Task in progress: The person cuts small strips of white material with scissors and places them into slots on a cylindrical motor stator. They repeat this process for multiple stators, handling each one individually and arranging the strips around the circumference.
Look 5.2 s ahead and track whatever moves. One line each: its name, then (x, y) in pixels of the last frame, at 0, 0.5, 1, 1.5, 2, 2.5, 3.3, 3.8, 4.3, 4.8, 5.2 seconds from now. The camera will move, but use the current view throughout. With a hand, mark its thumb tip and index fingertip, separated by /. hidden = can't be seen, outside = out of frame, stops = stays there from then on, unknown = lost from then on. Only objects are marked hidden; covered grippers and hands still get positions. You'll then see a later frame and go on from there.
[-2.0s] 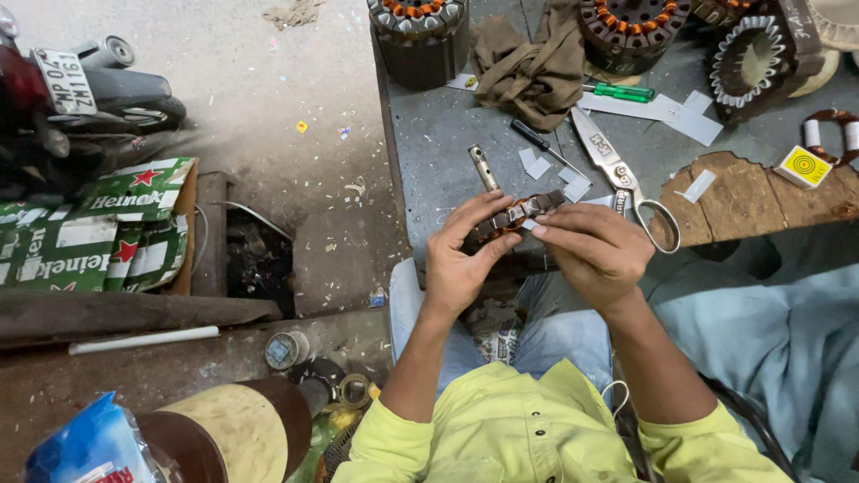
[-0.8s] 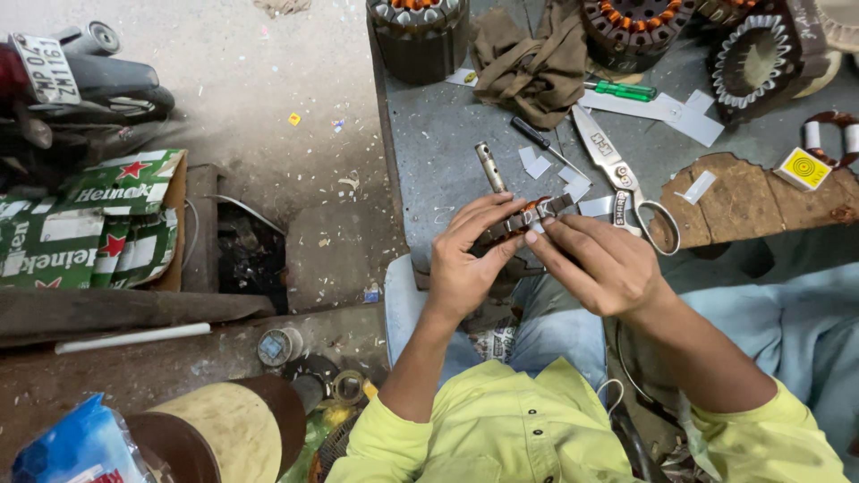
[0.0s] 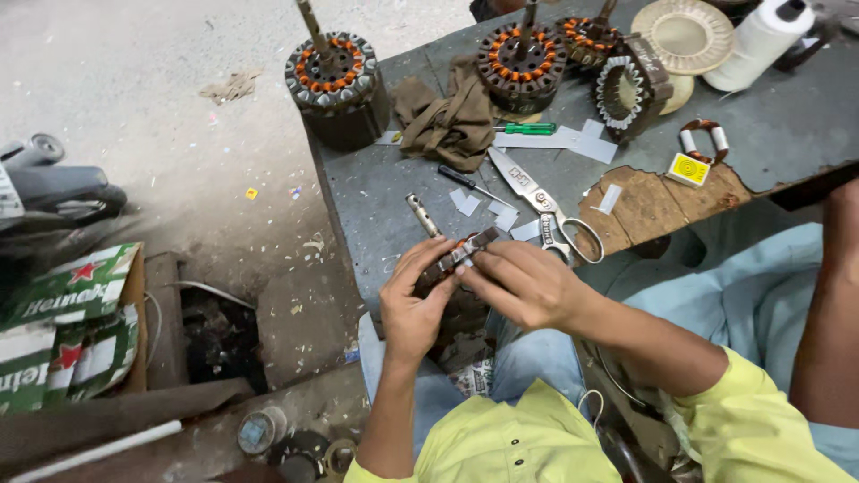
copper-wound stator with shaft, marked IDK: (454, 260) (453, 261) (456, 257) (453, 258) (454, 255) (453, 253) (447, 254) (463, 285) (469, 304) (469, 305) (462, 284)
left hand: (454, 275)/(444, 244) (454, 277)/(445, 248) (455, 272)/(444, 243) (454, 272)/(443, 242) (459, 272)/(447, 242) (456, 273)/(445, 242) (456, 270)/(442, 241) (480, 297)/(438, 259) (481, 307)/(446, 280) (479, 308)/(447, 283) (476, 289)/(441, 262)
right hand: (486, 287)/(464, 266) (482, 291)/(468, 264) (486, 288)/(469, 261) (483, 286)/(466, 261) (491, 284)/(469, 261) (485, 273)/(464, 256) (472, 267)/(458, 249) (472, 291)/(479, 255) (482, 297)/(492, 279) (481, 297)/(491, 281) (475, 283)/(481, 260)

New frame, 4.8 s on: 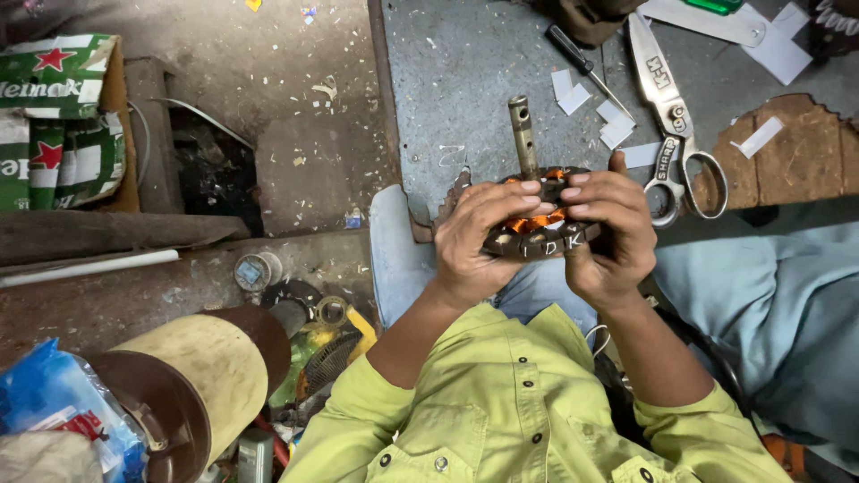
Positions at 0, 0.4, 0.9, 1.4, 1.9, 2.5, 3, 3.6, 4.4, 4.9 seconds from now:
copper-wound stator with shaft, marked IDK: (540, 229) (537, 202) (541, 149) (539, 146) (515, 122) (526, 127) stops
large steel scissors: (674, 118) (674, 118) (674, 118) (674, 118) (674, 118) (667, 113) (751, 164) (721, 222) (610, 279) (606, 250)
white insulation strip: (640, 156) (640, 156) (640, 156) (640, 156) (640, 156) (640, 156) (657, 197) (671, 211) (673, 170) (664, 184)
left hand: (553, 236)/(528, 200) (555, 213)/(526, 169) (543, 179)/(533, 121) (538, 170)/(532, 128) (507, 108)/(502, 81) (629, 226)/(634, 152) (601, 236)/(638, 204) (612, 243)/(647, 218) (620, 178)/(622, 150) (619, 181)/(615, 146)
right hand: (564, 227)/(581, 209) (560, 206)/(577, 179) (572, 151)/(610, 121) (568, 152)/(566, 152) (633, 162)/(634, 121) (678, 195)/(704, 126) (700, 244)/(773, 188) (660, 270)/(725, 230) (588, 337)/(613, 267) (579, 311)/(599, 245)

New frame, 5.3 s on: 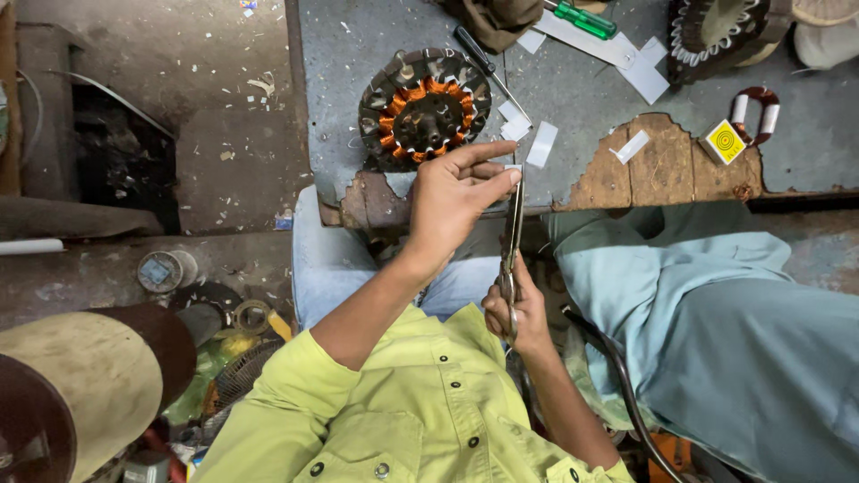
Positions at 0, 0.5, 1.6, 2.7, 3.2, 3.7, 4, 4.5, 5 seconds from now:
copper-wound stator with shaft, marked IDK: (425, 111) (425, 111) (435, 127) (446, 149) (442, 150) (446, 147) (446, 148) (451, 139) (452, 150)
large steel scissors: (511, 244) (582, 147) (572, 118) stops
small white insulation piece: (513, 170) (517, 199) (495, 175) (465, 168) (458, 165) (458, 158) (461, 158) (463, 151) (466, 162)
left hand: (513, 177)/(513, 148) (508, 203)/(518, 185) (436, 148)/(427, 102) (446, 178)/(440, 126) (443, 179)/(437, 128) (446, 171)/(442, 123) (450, 172)/(445, 126) (446, 162)/(448, 114) (445, 173)/(446, 127)
right hand: (484, 303)/(507, 244) (549, 200)/(599, 150) (501, 185)/(513, 173) (476, 178)/(473, 171) (468, 174)/(469, 168) (464, 172)/(460, 161) (470, 177)/(461, 161) (483, 168)/(457, 149) (486, 196)/(460, 164)

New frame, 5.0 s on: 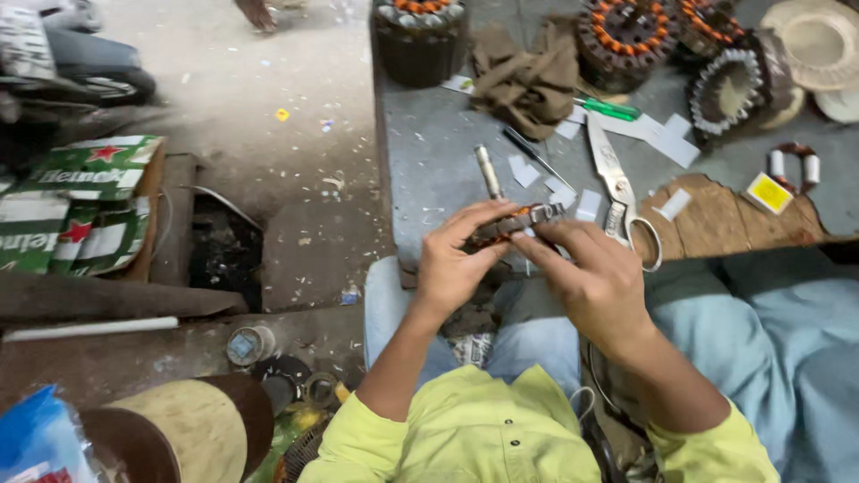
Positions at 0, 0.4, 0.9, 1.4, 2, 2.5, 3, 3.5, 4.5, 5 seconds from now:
copper-wound stator with shaft, marked IDK: (514, 224) (515, 226) (511, 233) (517, 264) (510, 243) (500, 215) (495, 201) (486, 196) stops
large steel scissors: (619, 189) (619, 189) (619, 189) (619, 189) (619, 189) (619, 189) (619, 189) (619, 189) (626, 194) (679, 294)
white insulation strip: (588, 205) (588, 205) (588, 205) (588, 205) (588, 205) (588, 205) (588, 205) (588, 205) (588, 205) (593, 245)
left hand: (508, 243)/(507, 206) (512, 246)/(511, 206) (520, 258)/(505, 207) (535, 285)/(501, 239) (520, 251)/(478, 211) (505, 237)/(493, 193) (501, 214)/(493, 185) (479, 185)/(471, 171) (583, 281)/(584, 233) (575, 253)/(585, 229)
right hand: (547, 260)/(523, 234) (550, 259)/(523, 234) (526, 246)/(552, 194) (537, 268)/(548, 246) (531, 244)/(545, 221) (526, 215)/(528, 210) (523, 205)/(520, 196) (647, 437)/(651, 427) (623, 254)/(648, 198) (629, 316)/(688, 281)

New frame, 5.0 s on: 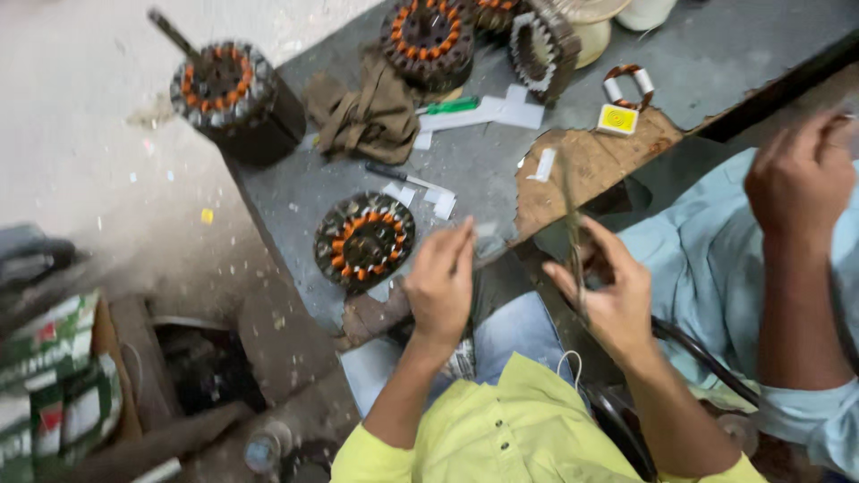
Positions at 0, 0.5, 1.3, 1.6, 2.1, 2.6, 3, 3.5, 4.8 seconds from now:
copper-wound stator with shaft, marked IDK: (365, 240) (365, 240) (365, 240) (365, 240) (365, 240) (374, 225) (387, 248) (388, 253) (399, 249)
large steel scissors: (574, 241) (524, 294) (521, 282) (524, 188) (486, 169) stops
white insulation strip: (485, 231) (488, 219) (472, 185) stops
small white insulation piece: hidden hidden (467, 224) (473, 245) (470, 264) (470, 236) (403, 254) (399, 256) (409, 251)
left hand: (474, 245)/(468, 221) (469, 233)/(462, 215) (467, 231)/(460, 212) (466, 253)/(468, 235) (470, 281)/(460, 258) (368, 224)/(355, 207) (398, 267)/(370, 234) (402, 267)/(379, 236) (408, 265)/(388, 234)
right hand: (551, 276)/(583, 222) (543, 359)/(525, 286) (526, 336)/(520, 276) (524, 243)/(538, 173) (494, 272)/(487, 254) (476, 239)/(475, 215) (418, 260)/(407, 257) (410, 260)/(403, 253) (437, 270)/(402, 254)

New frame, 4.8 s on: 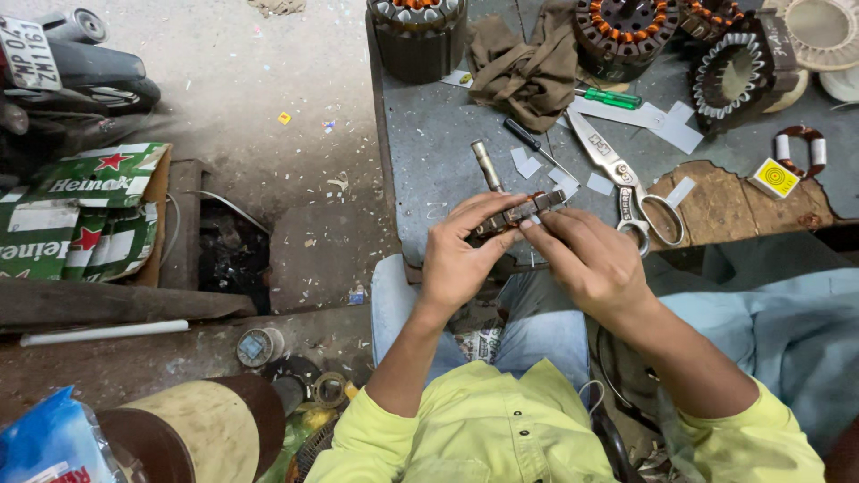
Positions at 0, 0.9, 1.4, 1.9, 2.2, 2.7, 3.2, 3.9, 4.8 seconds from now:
copper-wound stator with shaft, marked IDK: (515, 215) (508, 220) (502, 226) (504, 227) (504, 228) (503, 225) (490, 230) (517, 266) (517, 264)
left hand: (519, 234)/(516, 196) (507, 238)/(505, 204) (499, 243)/(496, 209) (499, 248)/(496, 212) (497, 248)/(496, 213) (496, 244)/(495, 208) (499, 244)/(494, 208) (535, 286)/(501, 240) (535, 282)/(504, 243)
right hand: (549, 249)/(528, 219) (539, 247)/(524, 222) (538, 257)/(527, 234) (539, 261)/(529, 240) (540, 262)/(533, 243) (540, 260)/(531, 238) (531, 244)/(547, 204) (533, 268)/(544, 245) (534, 262)/(543, 245)

